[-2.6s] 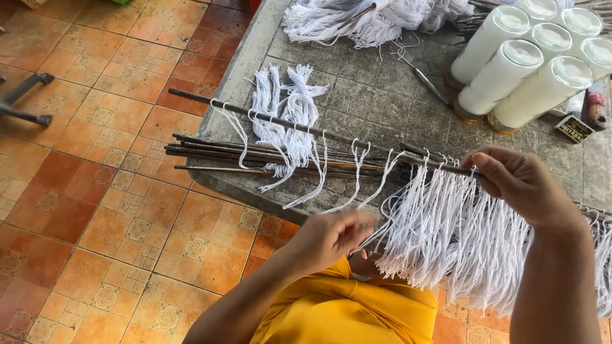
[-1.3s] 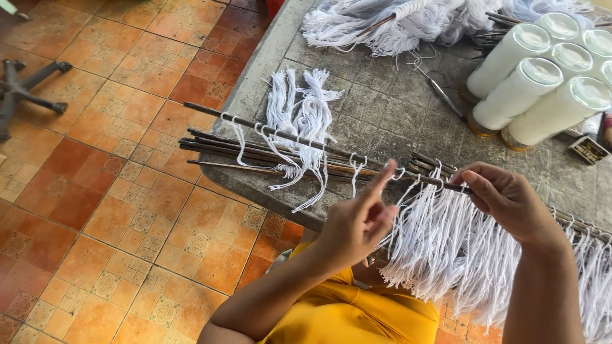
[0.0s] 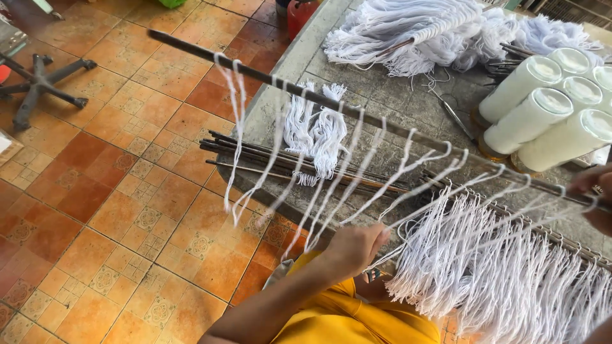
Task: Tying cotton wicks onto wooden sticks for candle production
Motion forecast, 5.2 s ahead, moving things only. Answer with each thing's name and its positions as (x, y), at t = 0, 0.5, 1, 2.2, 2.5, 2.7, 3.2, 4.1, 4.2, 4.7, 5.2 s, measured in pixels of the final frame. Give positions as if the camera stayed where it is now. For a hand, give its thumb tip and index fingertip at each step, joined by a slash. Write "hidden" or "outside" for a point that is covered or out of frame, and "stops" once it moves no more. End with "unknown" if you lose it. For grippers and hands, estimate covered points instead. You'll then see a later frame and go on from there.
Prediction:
dark wooden stick with white wicks: (387, 126) (404, 173) (404, 179) (412, 187) (423, 193) (438, 208) (540, 242) (559, 270) (542, 247) (531, 224) (523, 219)
left hand: (387, 235)/(378, 245) (369, 213)/(375, 188) (394, 211)/(388, 169) (359, 192)/(357, 167) (378, 196)/(392, 179) (413, 200)/(428, 181) (524, 241)/(533, 233) (548, 257)/(558, 249) (525, 234)/(532, 227) (504, 208)/(505, 205) (493, 210)/(513, 200)
right hand: (596, 190)/(587, 193) (545, 209)/(528, 211) (545, 213)/(528, 218) (550, 221)/(536, 228) (574, 236)/(555, 241) outside/(597, 274) (560, 291)/(577, 286) outside outside (550, 242)/(576, 227) (531, 241)/(561, 224)

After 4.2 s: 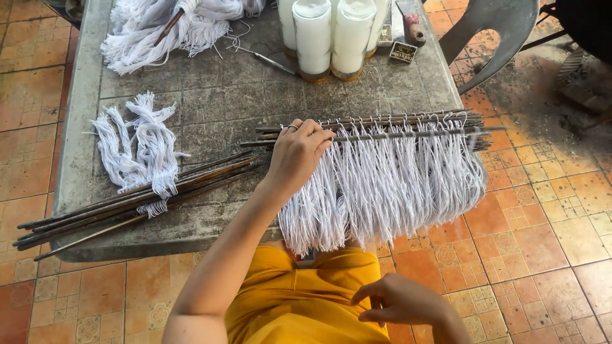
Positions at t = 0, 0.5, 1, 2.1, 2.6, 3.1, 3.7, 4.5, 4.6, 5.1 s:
dark wooden stick with white wicks: (373, 137) (367, 119) (362, 119) (362, 122) (362, 122) (362, 122) hidden hidden hidden hidden
brown and tan wooden stick with white wicks: hidden hidden hidden hidden hidden hidden hidden hidden (149, 190) (78, 160)
bundle of dark wooden sticks: (142, 202) (142, 202) (142, 202) (142, 202) (142, 202) (142, 202) (142, 202) (141, 194) (144, 192) (106, 201)
left hand: (328, 141)/(331, 132) (324, 124)/(324, 121) (319, 130)/(325, 113) (306, 151)/(305, 130) (356, 145)/(352, 120) (399, 148)/(397, 128) (251, 193)/(252, 177) (124, 216)/(115, 186) (126, 211)/(122, 186) (87, 191)/(63, 175)
right hand: (359, 318)/(353, 309) (361, 132)/(376, 106) (357, 138)/(370, 110) (340, 174)/(342, 161) (353, 183)/(368, 152) (372, 178)/(376, 159) (372, 151)/(390, 130) (199, 177)/(198, 172) (202, 176)/(200, 170) (190, 181)/(184, 168)

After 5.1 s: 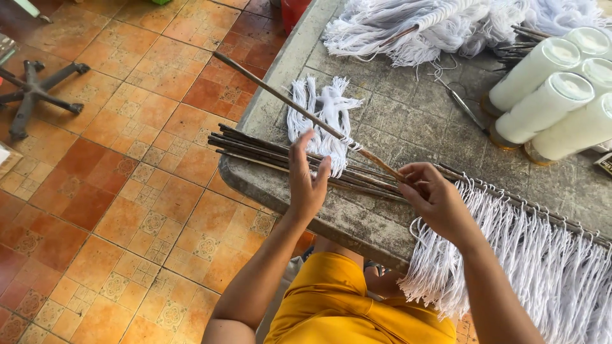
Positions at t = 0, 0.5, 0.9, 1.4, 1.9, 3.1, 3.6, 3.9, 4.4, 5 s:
brown and tan wooden stick with white wicks: (320, 123) (349, 135) (349, 113) (357, 116) (359, 129) (375, 137) (382, 140) (373, 153) (373, 155) (398, 170)
left hand: (327, 155)/(314, 132) (339, 134)/(355, 123) (434, 239)/(429, 246) (398, 206)/(401, 183) (424, 196)/(428, 196) (425, 196)/(435, 194) (395, 174)/(390, 167) (413, 189)/(392, 143) (421, 192)/(419, 191) (336, 146)/(339, 125)
right hand: (400, 191)/(399, 177) (467, 221)/(445, 204) (431, 210)/(433, 189) (461, 211)/(457, 206) (461, 216)/(456, 204) (472, 223)/(472, 222) (480, 227)/(477, 224) (475, 228)/(473, 226) (477, 236)/(474, 233) (514, 257)/(505, 239)

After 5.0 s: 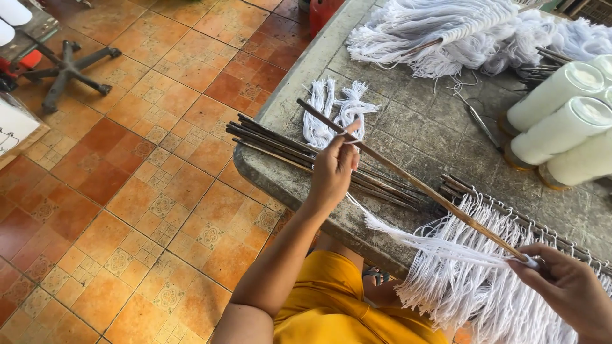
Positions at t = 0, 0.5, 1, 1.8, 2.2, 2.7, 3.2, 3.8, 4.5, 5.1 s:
brown and tan wooden stick with white wicks: (409, 178) (414, 180) (433, 132) (387, 147) (385, 148) (372, 140) (375, 149) (384, 174) (373, 166) (379, 180)
left hand: (352, 144)/(357, 124) (342, 142)/(349, 156) (361, 260)/(349, 266) (437, 207)/(440, 210) (445, 213)/(438, 204) (447, 230)/(448, 224) (411, 194)/(420, 200) (309, 142)/(323, 141) (391, 194)/(395, 204) (327, 147)/(335, 132)
right hand: (519, 275)/(511, 257) (522, 278)/(513, 267) (524, 244)/(519, 240) (480, 240)/(478, 238) (472, 235)/(468, 232) (454, 229)/(454, 222) (451, 234)/(450, 230) (469, 263)/(465, 257) (461, 256)/(463, 248) (473, 271)/(474, 271)

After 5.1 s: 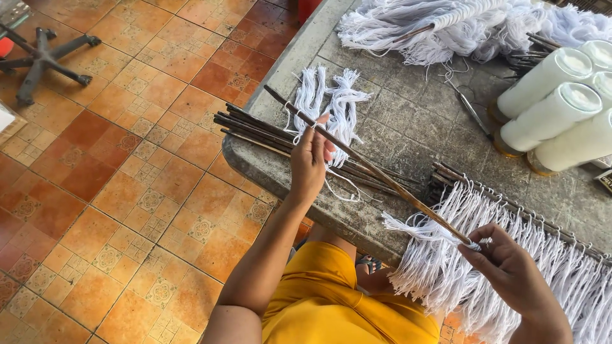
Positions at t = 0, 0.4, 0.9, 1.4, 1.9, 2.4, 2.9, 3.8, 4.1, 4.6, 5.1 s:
brown and tan wooden stick with white wicks: (373, 169) (378, 160) (365, 138) (362, 120) (371, 144) (367, 140) (353, 129) (366, 145) (351, 142) (354, 146) (361, 143)
left hand: (320, 136)/(328, 121) (319, 142)/(306, 124) (421, 211)/(419, 192) (438, 215)/(445, 210) (333, 140)/(348, 140) (355, 163)/(362, 156) (439, 228)/(442, 221) (328, 144)/(329, 142) (435, 225)/(435, 206) (362, 166)/(373, 172) (349, 166)/(352, 156)
right hand: (466, 258)/(466, 258) (472, 251)/(474, 245) (462, 236)/(461, 230) (458, 222)/(457, 215) (466, 237)/(461, 227) (463, 233)/(458, 223) (458, 232)/(453, 205) (461, 241)/(459, 235) (449, 236)/(449, 232) stops

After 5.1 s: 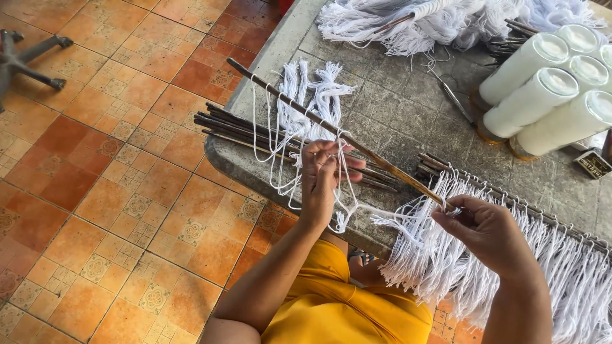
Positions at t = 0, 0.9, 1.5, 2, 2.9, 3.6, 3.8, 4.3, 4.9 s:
brown and tan wooden stick with white wicks: (344, 137) (354, 144) (359, 142) (379, 121) (352, 129) (347, 138) (348, 137) (350, 137) (372, 114)
left hand: (332, 160)/(334, 150) (346, 157)/(342, 145) (364, 183)/(367, 166) (347, 187)/(348, 200) (429, 216)/(435, 208) (331, 153)/(338, 151) (341, 158)/(336, 157) (353, 163)/(353, 149) (337, 237)/(339, 234)
right hand: (437, 223)/(434, 218) (450, 226)/(447, 216) (452, 224)/(451, 215) (470, 218)/(471, 205) (448, 218)/(446, 204) (439, 219)/(438, 216) (438, 219)/(439, 215) (439, 217)/(439, 208) (472, 208)/(472, 195)

